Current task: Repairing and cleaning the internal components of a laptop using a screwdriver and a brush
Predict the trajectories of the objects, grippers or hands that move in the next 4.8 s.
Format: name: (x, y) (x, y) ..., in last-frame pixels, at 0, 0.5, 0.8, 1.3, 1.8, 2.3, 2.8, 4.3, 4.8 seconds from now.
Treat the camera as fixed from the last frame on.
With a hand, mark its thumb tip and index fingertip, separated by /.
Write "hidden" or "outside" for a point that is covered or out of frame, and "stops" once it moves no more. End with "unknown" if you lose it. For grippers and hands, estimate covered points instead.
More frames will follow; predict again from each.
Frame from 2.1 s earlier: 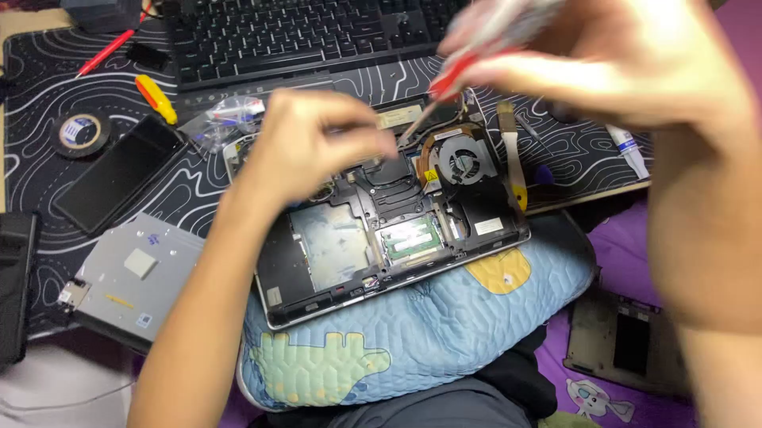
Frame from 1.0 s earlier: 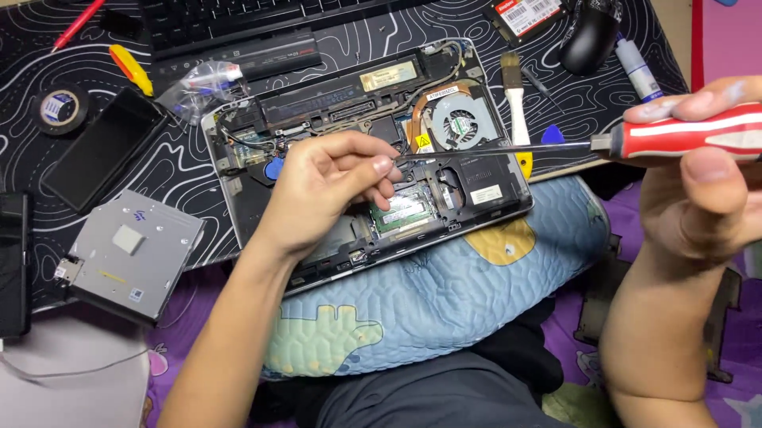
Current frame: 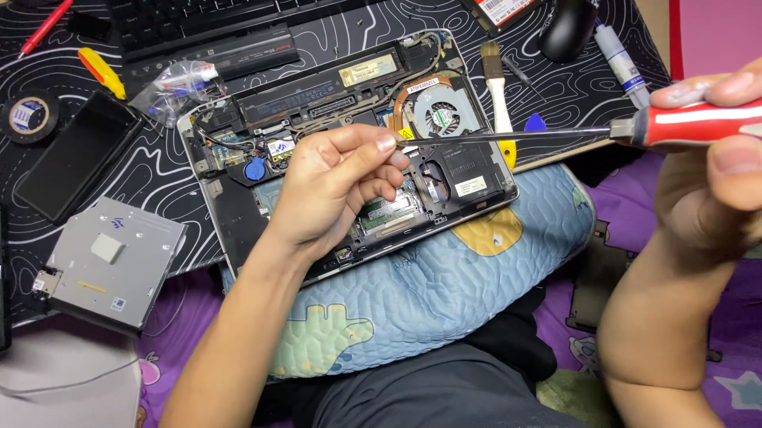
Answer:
red and white handled screwdriver: (649, 127) (619, 99) (565, 81) (527, 85) (471, 111) (449, 110) (445, 113) (416, 105) (422, 106)
tiny metal screw: (398, 143) (397, 148) (400, 160) (399, 158) (398, 170) (385, 176) (386, 172) hidden hidden
left hand: (392, 146)/(400, 144) (392, 150)/(402, 147) (399, 167)/(401, 162) (400, 166)/(401, 159) (399, 177)/(397, 167) (381, 152)/(386, 159) (382, 168)/(387, 169) (406, 151)/(429, 144) (420, 154)/(409, 153)
right hand: (695, 125)/(696, 73) (697, 93)/(691, 42) (616, 64)/(607, 29) (568, 81)/(577, 42) (479, 120)/(527, 11) (443, 118)/(451, 82) (445, 123)/(452, 67) (426, 120)/(421, 69) (488, 103)/(406, 54)

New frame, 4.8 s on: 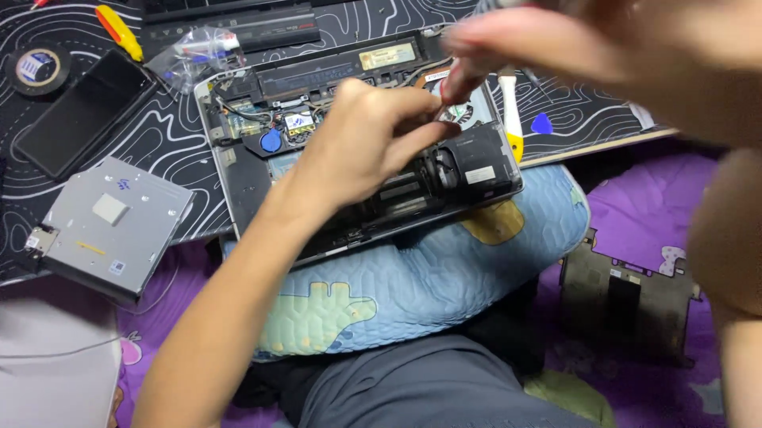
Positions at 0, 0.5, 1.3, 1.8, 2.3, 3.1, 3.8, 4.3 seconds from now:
red and white handled screwdriver: (458, 81) (458, 77) (467, 77) (471, 81) (471, 81) (466, 107) (502, 88) (626, 64)
left hand: (447, 131)/(435, 130) (439, 120)/(434, 118) (436, 121)/(435, 115) (427, 190)/(402, 152) (432, 219)/(394, 160) (408, 173)/(378, 129) (374, 16)/outside (370, 74)/(382, 74)
right hand: (526, 78)/(456, 23) (500, 68)/(435, 21) outside/(627, 18) outside/(554, 33) (477, 59)/(453, 102) (469, 108)/(514, 35) (485, 91)/outside (695, 55)/(649, 64)

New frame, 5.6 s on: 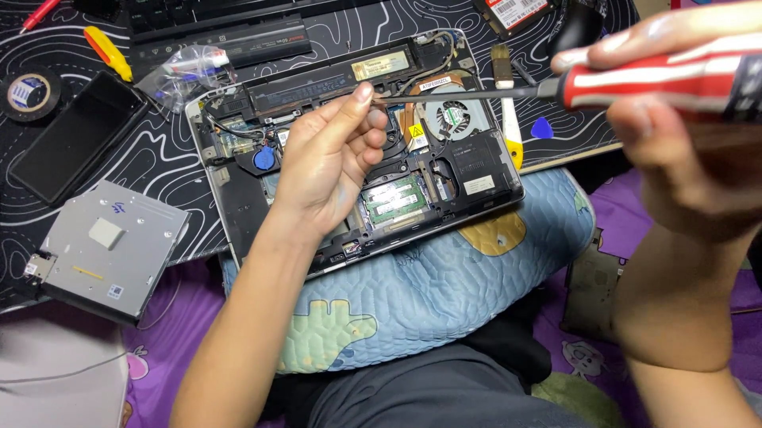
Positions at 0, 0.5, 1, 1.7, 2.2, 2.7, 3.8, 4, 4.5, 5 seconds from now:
red and white handled screwdriver: (577, 88) (623, 17) (506, 39) (424, 63) (538, 29) hidden (677, 86) (652, 99) (605, 95) (618, 83)
tiny metal screw: (375, 100) (395, 101) (399, 127) (387, 131) hidden hidden hidden (393, 95) (389, 96) (398, 93)
left hand: (368, 92)/(372, 101) (389, 110)/(399, 103) (406, 135)/(405, 126) (393, 138)/(390, 130) (392, 141)/(393, 135) (391, 142)/(404, 138) (390, 117)/(392, 113) (388, 93)/(401, 85) (382, 94)/(389, 91) (390, 93)/(397, 88)
right hand: (632, 84)/(636, 40) outside/(610, 4) (507, 30)/(516, 42) (424, 83)/(423, 47) (563, 7)/(544, 23) unknown

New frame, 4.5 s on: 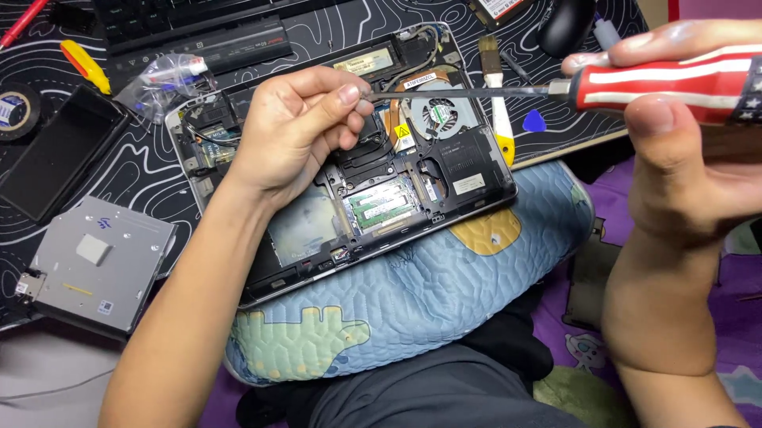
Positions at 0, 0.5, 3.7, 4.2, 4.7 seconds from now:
red and white handled screwdriver: (587, 88) (602, 74) hidden hidden (373, 27)
tiny metal screw: (367, 96) (376, 93) hidden (374, 139) hidden
left hand: (359, 95)/(367, 91) (366, 93)/(374, 87) (360, 117)/(365, 122) (369, 142)/(369, 140) (380, 104)/(377, 119)
right hand: (653, 83)/(628, 70) (667, 73)/(662, 31) unknown

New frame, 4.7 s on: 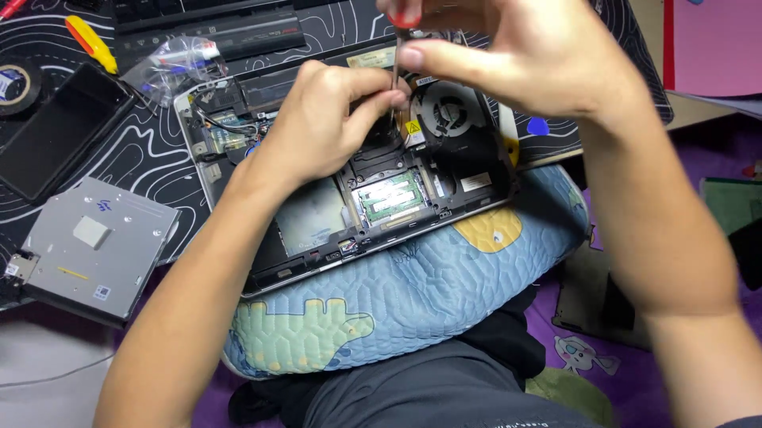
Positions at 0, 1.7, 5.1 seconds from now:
red and white handled screwdriver: (405, 18) (422, 31) (431, 14)
right hand: (401, 56)/(412, 27) (402, 98)/(402, 84) (401, 86)/(402, 68)

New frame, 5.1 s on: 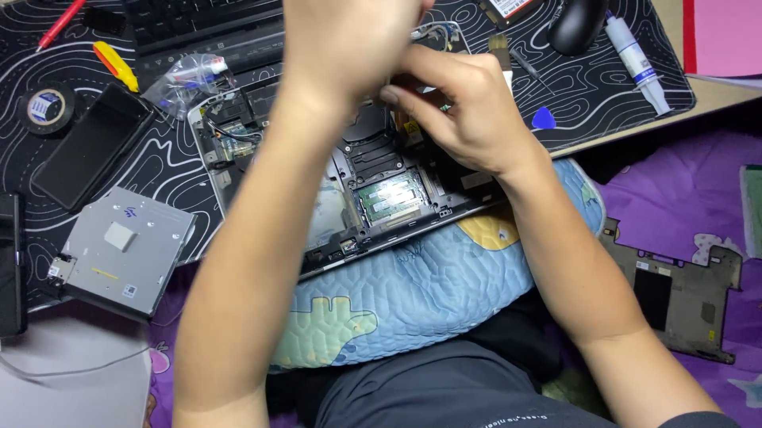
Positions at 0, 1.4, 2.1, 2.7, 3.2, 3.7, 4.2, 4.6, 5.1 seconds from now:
red and white handled screwdriver: (420, 17) (474, 40) (564, 133) (536, 133) (501, 100) (375, 67) (372, 60) (373, 100) (378, 90)
tiny metal screw: hidden hidden (367, 216) (358, 200) (364, 179) (354, 161) (363, 168) (359, 177) hidden
left hand: (327, 9)/(328, 5) (315, 29)/(318, 6) (370, 220)/(366, 213) (354, 206)/(349, 200) (364, 191)/(362, 177) (354, 167)/(356, 156) (362, 175)/(361, 168) (359, 184)/(359, 173) (316, 172)/(321, 164)
right hand: (385, 92)/(385, 74) (427, 96)/(424, 70) (482, 173)/(494, 148) (460, 165)/(472, 145) (423, 145)/(430, 127) (340, 122)/(339, 109) (341, 124)/(345, 107) (347, 153)/(347, 139) (351, 152)/(348, 138)

